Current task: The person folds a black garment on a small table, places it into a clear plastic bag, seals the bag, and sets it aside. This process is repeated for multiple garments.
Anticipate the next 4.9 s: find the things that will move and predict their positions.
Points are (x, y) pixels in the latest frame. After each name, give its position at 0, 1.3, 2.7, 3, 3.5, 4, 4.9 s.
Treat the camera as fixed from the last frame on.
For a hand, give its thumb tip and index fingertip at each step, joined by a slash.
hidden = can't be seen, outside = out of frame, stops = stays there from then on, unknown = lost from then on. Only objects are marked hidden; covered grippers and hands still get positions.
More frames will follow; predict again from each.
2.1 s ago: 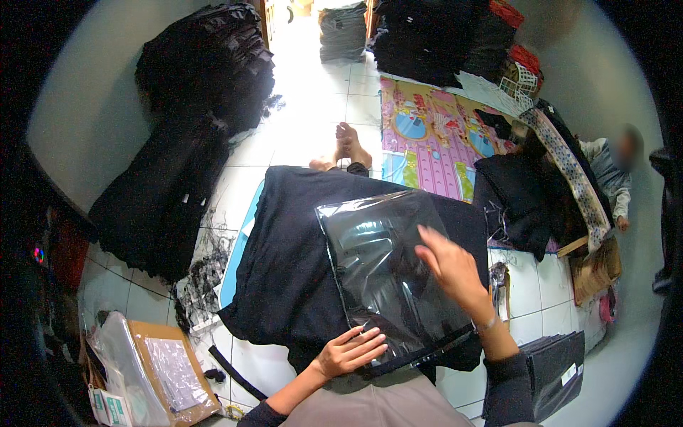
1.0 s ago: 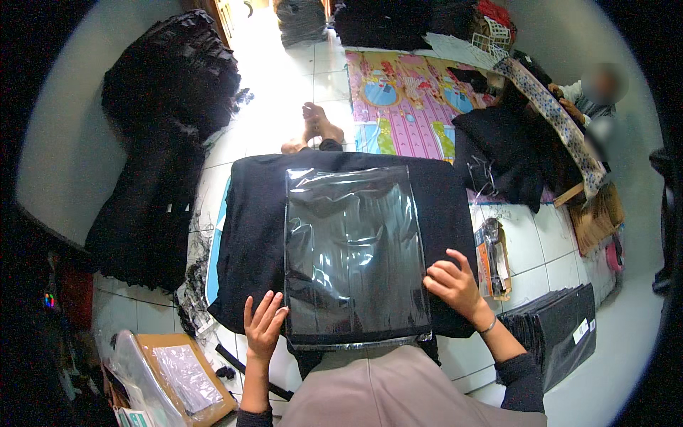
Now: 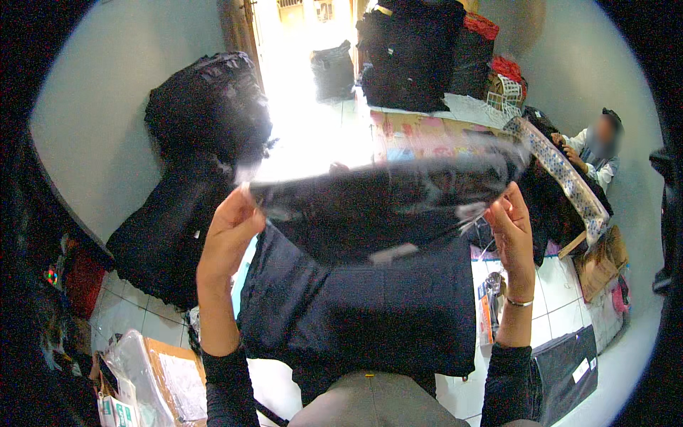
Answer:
black garment in clear plastic bag: (384, 205) (372, 279) stops
thin adhesive backing strip: hidden hidden (372, 344) (455, 335) (454, 345) (452, 358) (452, 358)
left hand: (264, 224)/(268, 212) (347, 292)/(339, 269) (313, 352)/(322, 335) (321, 350)/(321, 339) (318, 352)/(312, 347) (317, 347)/(313, 347) (317, 347)/(306, 328)
right hand: (488, 210)/(490, 209) (368, 301)/(374, 276) (328, 362)/(336, 353) (511, 323)/(512, 323) (399, 352)/(402, 329) (333, 353)/(333, 346) (325, 349)/(330, 346)

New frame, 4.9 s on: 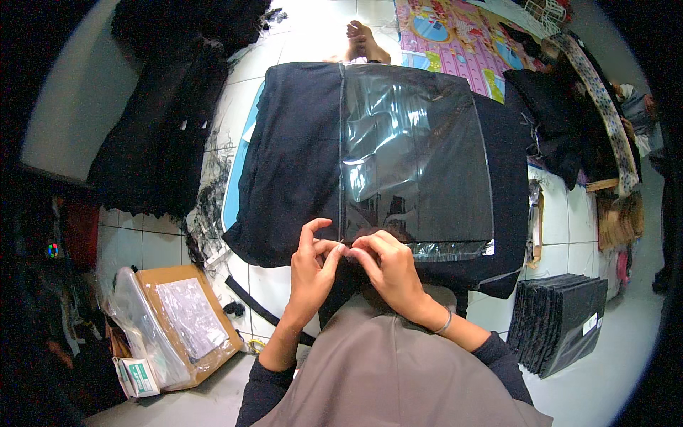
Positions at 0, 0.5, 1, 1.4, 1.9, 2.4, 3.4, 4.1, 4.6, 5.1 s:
black garment in clear plastic bag: (414, 160) (419, 160) (423, 161) (425, 162) (426, 156) (436, 155) (419, 156) (466, 146) (503, 185) (620, 224)
left hand: (341, 248)/(328, 223) (343, 246)/(332, 218) (339, 257)/(351, 234) (338, 255)/(339, 253) (336, 235)/(333, 237) (335, 230)/(331, 228) (304, 227)/(277, 201) (418, 245)/(400, 186) (384, 249)/(396, 228) (317, 177)/(310, 147)
right hand: (354, 254)/(360, 248) (350, 253)/(360, 248) (351, 259)/(354, 251) (399, 267)/(411, 224) (432, 240)/(443, 238) (482, 237)/(489, 234) (472, 169)/(481, 150) (399, 190)/(407, 154) (448, 221)/(465, 187) (556, 206)/(545, 199)

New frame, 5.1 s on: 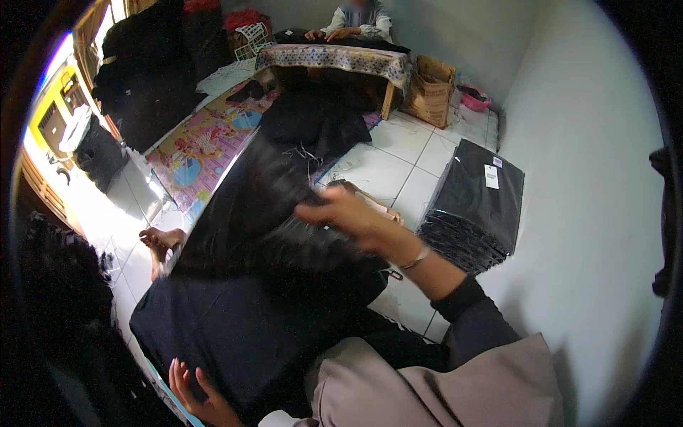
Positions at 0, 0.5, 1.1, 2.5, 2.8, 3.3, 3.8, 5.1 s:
black garment in clear plastic bag: (267, 219) (492, 187) (485, 182) (473, 191) stops
black long-sleeved shirt: (245, 326) (245, 326) (245, 326) (245, 326) (239, 309) (224, 328) (225, 322) (224, 316)
left hand: (195, 370)/(175, 360) (219, 351)/(210, 341) (219, 354)/(212, 345) (193, 402)/(176, 404) (210, 415)/(207, 420) outside/(230, 417) outside outside
right hand: (306, 218)/(302, 220) (538, 158)/(539, 145) (475, 190)/(488, 182) (448, 220)/(448, 199) (372, 261)/(369, 242) (351, 241)/(340, 217) (328, 287)/(316, 279) (408, 126)/(405, 124)

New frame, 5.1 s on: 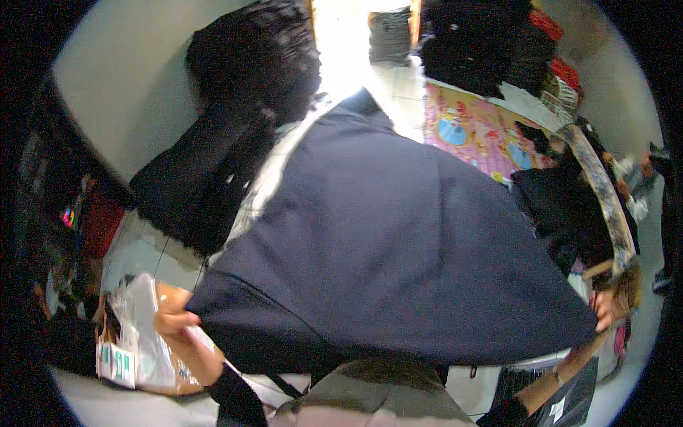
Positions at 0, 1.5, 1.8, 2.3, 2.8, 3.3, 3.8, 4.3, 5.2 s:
black long-sleeved shirt: (384, 251) (391, 255) (375, 252) (378, 253) (381, 252) (391, 255) (395, 267) (389, 268) (392, 275)
left hand: (192, 301)/(196, 293) (270, 297)/(262, 293) (279, 301)/(276, 292) (272, 279)/(268, 282) (312, 259)/(306, 234) (266, 276)/(257, 287) (239, 269)/(225, 282) (243, 299)/(227, 305) (319, 169)/(311, 175)
right hand: (598, 313)/(599, 308) (520, 282)/(524, 278) (406, 215)/(402, 202) (369, 196)/(381, 189) (360, 296)/(359, 257) (520, 282)/(512, 278) (520, 307)/(520, 305) (510, 323)/(513, 328) (516, 214)/(524, 206)

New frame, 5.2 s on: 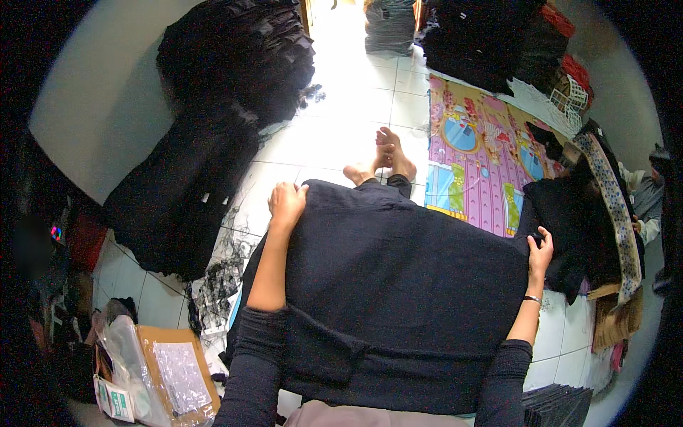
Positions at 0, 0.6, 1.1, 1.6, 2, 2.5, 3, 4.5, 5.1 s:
black long-sleeved shirt: (390, 294) (387, 291) (374, 324) (380, 328) (387, 328) (392, 330) (391, 329) (402, 323) (392, 324)
left hand: (306, 187)/(296, 193) (279, 187)/(270, 169) (274, 307)/(267, 283) (262, 295)/(256, 283) (255, 238)/(253, 242) (244, 274)/(228, 232) (283, 323)/(280, 287) (280, 321)/(292, 285) (256, 313)/(259, 280)
right hand: (529, 237)/(538, 228) (570, 245)/(571, 237) (514, 327)/(518, 313) (354, 352)/(354, 328) (522, 276)/(523, 266) (493, 327)/(494, 301) (421, 392)/(428, 329) (499, 328)/(495, 309) (489, 337)/(488, 309)

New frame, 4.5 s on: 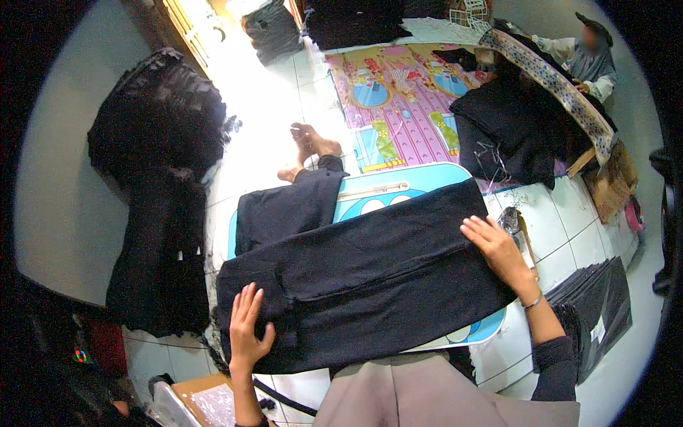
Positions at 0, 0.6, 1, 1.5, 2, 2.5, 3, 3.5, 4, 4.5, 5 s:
black long-sleeved shirt: (368, 278) (362, 282) (365, 282) (359, 283) (377, 286) (309, 317) (305, 310) (313, 302) (293, 297) (354, 263) (359, 264)
left hand: (268, 323)/(261, 287) (252, 327)/(241, 298) (282, 330)/(266, 301) (264, 325)/(260, 303) (318, 315)/(312, 293) (244, 352)/(278, 350) (269, 359)/(275, 359) (275, 359)/(271, 360) (249, 350)/(230, 353) (250, 205)/(250, 197) (313, 344)/(309, 330)
right hand: (475, 242)/(460, 226) (469, 255)/(451, 229) (406, 230)/(406, 200) (473, 231)/(493, 228) (545, 243)/(541, 226) (253, 295)/(258, 284) (249, 258)/(240, 246) (237, 266)/(248, 247) (207, 248)/(235, 228) (334, 373)/(347, 357) (448, 300)/(446, 285)

